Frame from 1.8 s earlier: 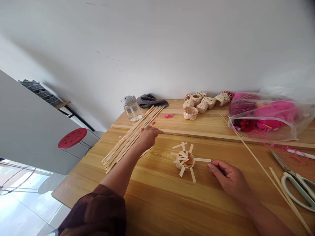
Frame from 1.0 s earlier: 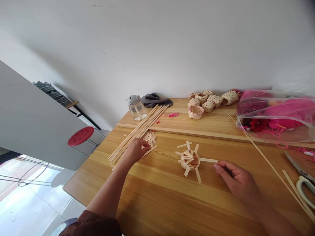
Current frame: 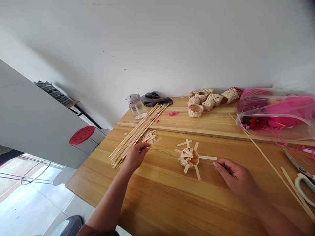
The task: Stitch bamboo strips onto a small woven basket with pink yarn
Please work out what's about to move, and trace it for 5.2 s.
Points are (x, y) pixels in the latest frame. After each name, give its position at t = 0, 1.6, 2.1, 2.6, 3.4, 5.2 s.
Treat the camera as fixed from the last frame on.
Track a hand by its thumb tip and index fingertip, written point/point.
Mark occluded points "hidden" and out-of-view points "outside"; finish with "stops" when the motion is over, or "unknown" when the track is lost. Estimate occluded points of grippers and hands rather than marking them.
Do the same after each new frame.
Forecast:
short flat bamboo strip: (154, 144) (174, 156) stops
short flat bamboo strip: hidden hidden (141, 155) (139, 154) (172, 160) (173, 160)
left hand: (148, 149)/(150, 146) (140, 144)/(136, 149) (141, 143)/(139, 147) (140, 152)/(138, 155) (163, 157)/(162, 158) (132, 157)/(132, 154)

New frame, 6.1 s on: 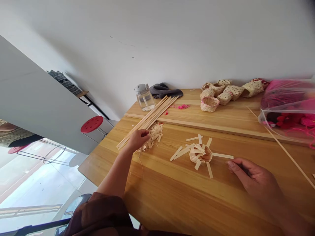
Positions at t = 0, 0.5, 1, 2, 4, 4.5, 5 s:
left hand: (151, 136)/(150, 138) (148, 133)/(149, 129) (157, 140)/(156, 140) (147, 151)/(146, 148) (144, 143)/(143, 143) (143, 140)/(143, 141) (149, 143)/(148, 143)

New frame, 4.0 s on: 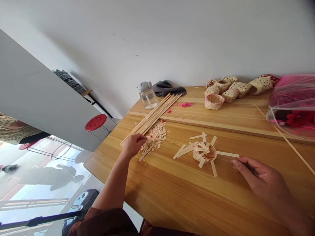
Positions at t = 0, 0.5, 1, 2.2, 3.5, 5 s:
left hand: (147, 140)/(146, 141) (146, 137)/(146, 139) (152, 141)/(151, 141) (153, 129)/(153, 130) (175, 128)/(176, 129) (154, 126)/(155, 125)

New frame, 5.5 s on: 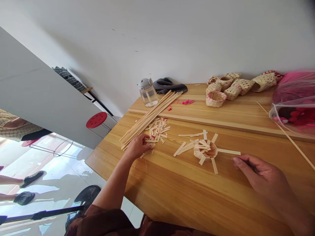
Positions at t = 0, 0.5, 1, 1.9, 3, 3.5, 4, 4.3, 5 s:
short flat bamboo strip: hidden hidden (146, 146) (163, 148) (170, 158) stops
left hand: (152, 147)/(149, 138) (146, 131)/(148, 128) (147, 143)/(144, 143) (158, 156)/(159, 151) (160, 137)/(158, 127) (152, 125)/(153, 124) (142, 124)/(147, 119) (144, 125)/(150, 123) (148, 133)/(150, 132)

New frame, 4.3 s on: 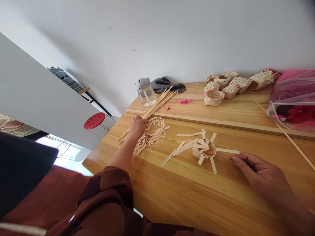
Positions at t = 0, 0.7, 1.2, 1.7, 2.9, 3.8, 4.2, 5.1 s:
short flat bamboo strip: hidden hidden hidden hidden (149, 132) (165, 130) (188, 130) (189, 130)
left hand: (143, 126)/(148, 123) (146, 133)/(148, 132) (145, 130)/(146, 130) (150, 138)/(150, 132) (145, 136)/(144, 137) (159, 129)/(161, 129) (179, 128)/(182, 126) (206, 160)/(215, 155)
right hand: (231, 160)/(231, 159) (232, 160)/(231, 157) (232, 160)/(231, 158) (232, 159)/(231, 158) (233, 159)/(233, 158) (232, 158)/(230, 159) (233, 159)/(232, 161) (237, 157)/(233, 159)

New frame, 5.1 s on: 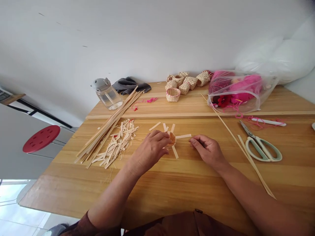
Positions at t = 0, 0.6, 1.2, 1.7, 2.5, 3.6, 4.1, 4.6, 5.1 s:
unfinished woven basket with protruding spokes: (168, 140) (174, 144) (178, 150) (177, 151) (176, 152) (177, 150) (177, 151) (183, 147) (183, 145)
left hand: (169, 150)/(175, 143) (180, 160)/(183, 144) (177, 162)/(179, 153) (171, 157)/(179, 156) (178, 165)/(182, 155) (178, 157)/(178, 157) (178, 159)/(179, 158) (166, 145)/(169, 140) (156, 144)/(156, 145)
right hand: (191, 140)/(190, 142) (182, 152)/(178, 150) (187, 157)/(185, 158) (188, 158)/(180, 155) (181, 162)/(181, 152) (181, 159)/(184, 157) (183, 162)/(181, 159) (187, 155)/(184, 156) (186, 152)/(186, 152)

